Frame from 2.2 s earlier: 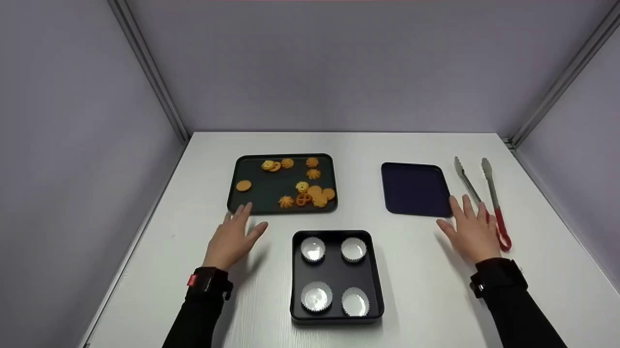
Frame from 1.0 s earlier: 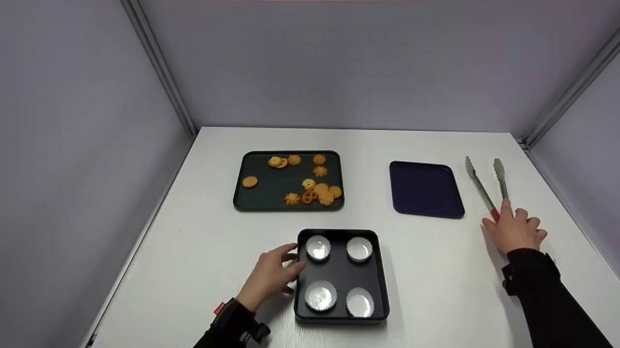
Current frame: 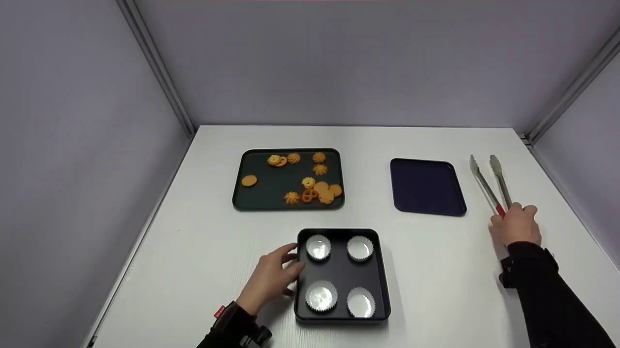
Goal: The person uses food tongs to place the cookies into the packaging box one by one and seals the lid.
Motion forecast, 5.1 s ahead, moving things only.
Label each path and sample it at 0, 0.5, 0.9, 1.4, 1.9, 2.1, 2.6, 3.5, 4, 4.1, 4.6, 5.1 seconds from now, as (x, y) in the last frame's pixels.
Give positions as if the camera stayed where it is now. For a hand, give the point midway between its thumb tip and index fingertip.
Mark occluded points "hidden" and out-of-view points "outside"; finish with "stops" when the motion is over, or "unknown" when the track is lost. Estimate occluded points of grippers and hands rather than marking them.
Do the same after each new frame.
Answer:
metal tongs with red handle: (499, 197) (459, 174) (392, 183) (366, 196) (363, 193) (362, 192) (366, 194) (379, 186) (404, 203) (407, 205) (421, 235) (421, 236)
flat round cookie: (322, 188) (322, 188) (322, 188) (322, 188) (322, 188) (321, 186) (321, 187) (330, 175) (342, 188) (344, 196) (356, 239) (359, 245)
right hand: (504, 216) (467, 194) (409, 199) (384, 211) (381, 207) (379, 206) (382, 205) (398, 205) (429, 218) (435, 222) (451, 243) (453, 247)

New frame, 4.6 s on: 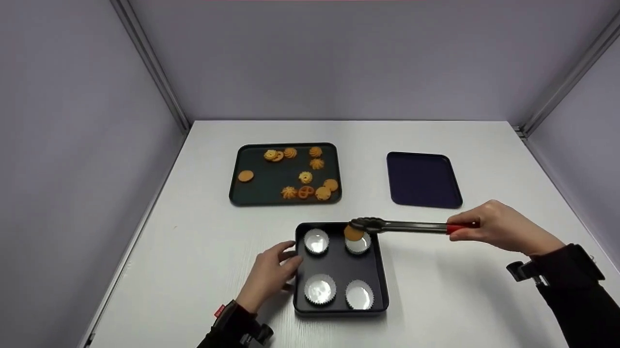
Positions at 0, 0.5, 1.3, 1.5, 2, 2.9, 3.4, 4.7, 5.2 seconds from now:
metal tongs with red handle: (418, 227) (418, 228) (415, 224) (412, 219) (401, 198) (374, 196) (369, 194) (363, 187) (362, 189)
right hand: (447, 235) (450, 238) (448, 234) (444, 230) (431, 214) (396, 209) (392, 208) (383, 200) (384, 202)

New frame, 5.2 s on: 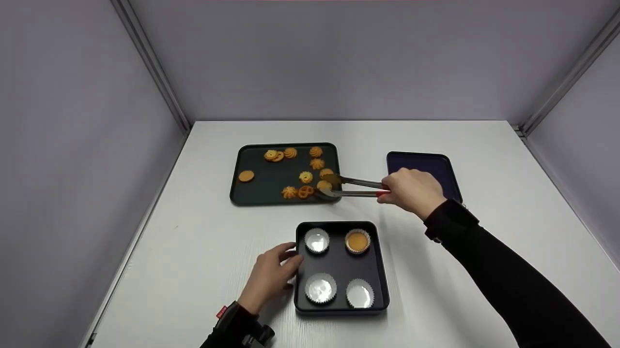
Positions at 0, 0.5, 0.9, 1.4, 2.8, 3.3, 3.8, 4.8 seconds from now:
metal tongs with red handle: (362, 189) (362, 190) (364, 189) (364, 190) (376, 196) (371, 225) (368, 231) (369, 224)
scalloped flower-shaped cookie: (324, 187) (324, 189) (324, 188) (325, 188) (324, 192) (317, 231) (316, 240) (316, 248)
right hand: (384, 201) (384, 202) (387, 202) (385, 201) (400, 210) (400, 233) (395, 240) (397, 234)

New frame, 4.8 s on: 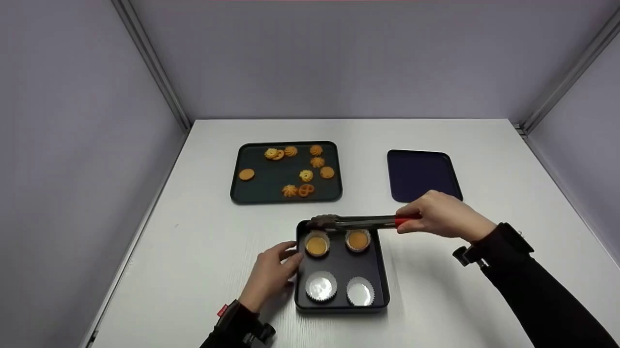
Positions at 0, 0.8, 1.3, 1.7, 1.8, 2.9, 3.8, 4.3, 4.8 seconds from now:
metal tongs with red handle: (369, 222) (372, 194) (371, 180) (366, 178) (365, 178) (358, 172) (359, 175) (361, 177) (364, 181)
right hand: (397, 232) (397, 209) (398, 198) (390, 195) (389, 194) (374, 182) (376, 186) (379, 190) (384, 195)

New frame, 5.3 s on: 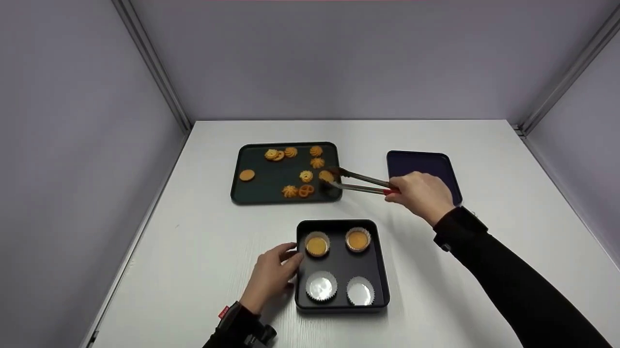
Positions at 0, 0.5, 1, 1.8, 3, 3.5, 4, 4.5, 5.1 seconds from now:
metal tongs with red handle: (369, 185) (376, 187) (382, 193) (399, 216) (417, 245) (421, 257) (424, 262) stops
round golden cookie: (326, 177) (329, 176) (330, 182) (335, 210) (348, 250) (355, 267) (357, 275) (358, 281) (356, 290)
right hand: (391, 199) (402, 203) (410, 210) (428, 227) (449, 250) (459, 263) (463, 269) stops

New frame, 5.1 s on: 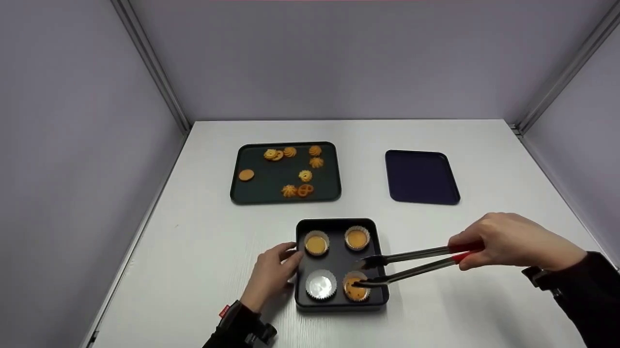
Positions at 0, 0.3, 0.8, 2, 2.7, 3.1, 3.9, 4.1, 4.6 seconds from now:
metal tongs with red handle: (421, 261) (421, 259) (413, 235) (365, 178) (351, 183) (348, 182) (346, 180) (347, 180) (353, 180)
right hand: (460, 266) (461, 265) (448, 243) (388, 195) (368, 197) (365, 195) (361, 193) (360, 194) (370, 192)

